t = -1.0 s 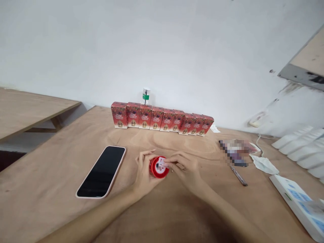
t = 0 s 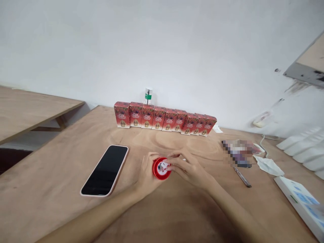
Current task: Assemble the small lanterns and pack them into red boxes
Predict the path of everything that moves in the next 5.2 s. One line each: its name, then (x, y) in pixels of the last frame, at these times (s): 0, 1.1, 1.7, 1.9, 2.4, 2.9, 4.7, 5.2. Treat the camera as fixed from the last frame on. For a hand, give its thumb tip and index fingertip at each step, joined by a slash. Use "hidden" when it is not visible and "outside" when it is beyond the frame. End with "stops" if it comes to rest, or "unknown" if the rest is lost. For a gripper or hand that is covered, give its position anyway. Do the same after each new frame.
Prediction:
small red lantern: (161, 169) (160, 167) (160, 168) (161, 169) (162, 169) (163, 164) (157, 159) (156, 160)
right hand: (170, 168)/(165, 163) (171, 168)/(163, 166) (167, 171)/(165, 175) (167, 170)/(164, 173) (164, 175)/(164, 167) (159, 175)/(166, 162) (164, 163)/(168, 159) (163, 165)/(166, 160)

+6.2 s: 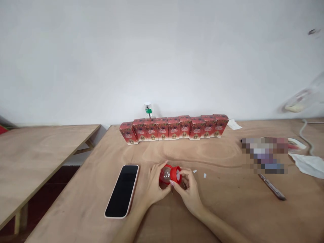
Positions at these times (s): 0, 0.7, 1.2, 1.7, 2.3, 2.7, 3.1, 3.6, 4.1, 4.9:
small red lantern: (169, 175) (169, 175) (168, 175) (168, 175) (162, 176) (160, 174) (161, 178) (160, 174) stops
tiny white plastic piece: (195, 171) (195, 171) (195, 171) (195, 171) (192, 171) (194, 172) (177, 172) (169, 168) (165, 169) (165, 170)
left hand: (169, 181)/(168, 163) (172, 184)/(167, 163) (171, 184)/(167, 163) (171, 185)/(166, 164) (166, 178)/(158, 163) (166, 178)/(156, 163) (169, 182)/(158, 161) stops
right hand: (173, 182)/(178, 176) (173, 180)/(180, 174) (173, 180)/(179, 174) (173, 180)/(178, 173) (191, 169)/(195, 170) (193, 169)/(198, 173) (178, 172)/(176, 173) (167, 168)/(168, 170) (165, 167)/(165, 169) (165, 168)/(164, 170)

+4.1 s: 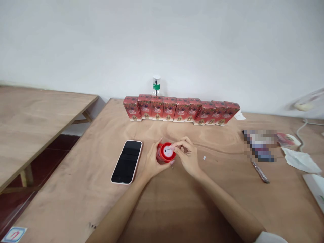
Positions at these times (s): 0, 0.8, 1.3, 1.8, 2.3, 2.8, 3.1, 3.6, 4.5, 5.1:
small red lantern: (165, 153) (165, 153) (165, 154) (165, 156) (165, 158) (165, 158) (165, 158) (167, 155) (150, 147) (155, 146)
white battery cover: (169, 151) (168, 151) hidden hidden hidden hidden (170, 158) (171, 152) hidden hidden
left hand: (172, 160)/(163, 140) (172, 161)/(163, 140) (171, 161)/(162, 140) (168, 162)/(161, 141) (170, 163)/(162, 142) (169, 163)/(162, 142) (169, 163)/(162, 142) (171, 162)/(164, 144) (152, 143)/(148, 141) (154, 143)/(149, 141)
right hand: (172, 146)/(171, 148) (171, 147)/(170, 149) (169, 152)/(174, 146) (167, 156)/(174, 149) (166, 158)/(173, 151) (166, 158)/(174, 153) (170, 152)/(174, 151) (173, 144)/(175, 144) (177, 155)/(178, 157) (176, 156)/(171, 155)

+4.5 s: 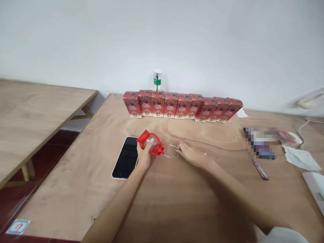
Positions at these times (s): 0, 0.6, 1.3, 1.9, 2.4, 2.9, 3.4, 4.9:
small red lantern: (151, 143) (156, 142) (155, 143) (156, 145) (158, 145) (159, 146) (163, 146) (221, 141)
red printed cardboard box: (276, 136) (276, 136) (276, 136) (276, 136) (276, 136) (276, 136) (276, 136) (249, 127)
thin wire lantern handle: (172, 151) (174, 147) (174, 144) (175, 145) (174, 147) (175, 147) (180, 147) hidden
left hand: (152, 140)/(149, 137) (155, 140)/(149, 138) (154, 139)/(150, 140) (154, 140)/(153, 141) (157, 142)/(154, 141) (158, 143)/(155, 141) (165, 149)/(153, 141) (215, 164)/(215, 140)
right hand: (178, 151)/(179, 153) (177, 152)/(172, 151) (173, 153)/(170, 154) (173, 153)/(168, 154) (174, 153)/(172, 158) (175, 153)/(176, 160) (181, 150)/(181, 153) (273, 117)/(281, 106)

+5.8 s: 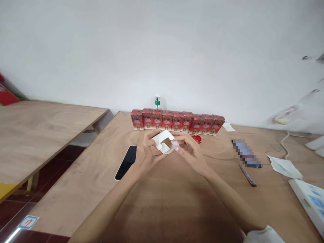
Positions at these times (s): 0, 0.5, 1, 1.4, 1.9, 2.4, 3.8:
small red lantern: (194, 140) (194, 140) (194, 140) (194, 140) (194, 140) (194, 140) (188, 141)
red printed cardboard box: (165, 142) (172, 149) (171, 153) (170, 151) (171, 155) (171, 160) (170, 148)
left hand: (168, 150)/(160, 145) (172, 155)/(171, 149) (170, 166)/(167, 161) (174, 159)/(175, 136) (180, 164)/(178, 149) (181, 169)/(178, 148) (171, 159)/(161, 144)
right hand: (176, 147)/(173, 144) (177, 148)/(181, 138) (185, 160)/(176, 164) (185, 159)/(181, 164) (182, 152)/(183, 149) (174, 159)/(177, 143) (191, 131)/(192, 137)

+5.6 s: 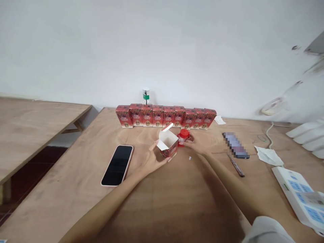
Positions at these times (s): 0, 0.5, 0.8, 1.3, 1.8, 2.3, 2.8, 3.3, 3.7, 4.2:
small red lantern: (184, 137) (180, 132) (173, 137) (173, 136) (171, 138) (171, 144) hidden hidden hidden hidden
red printed cardboard box: (168, 144) (168, 148) (168, 150) (169, 146) (168, 146) (170, 146) (168, 147) (175, 147) (221, 135) (219, 120)
right hand: (181, 142)/(181, 130) (180, 136)/(178, 126) (168, 145)/(173, 135) (169, 141)/(173, 131) (167, 144)/(170, 134) (177, 137)/(176, 127) (171, 141)/(166, 140) (176, 152)/(178, 140) (219, 135)/(225, 122) (223, 118)/(223, 110)

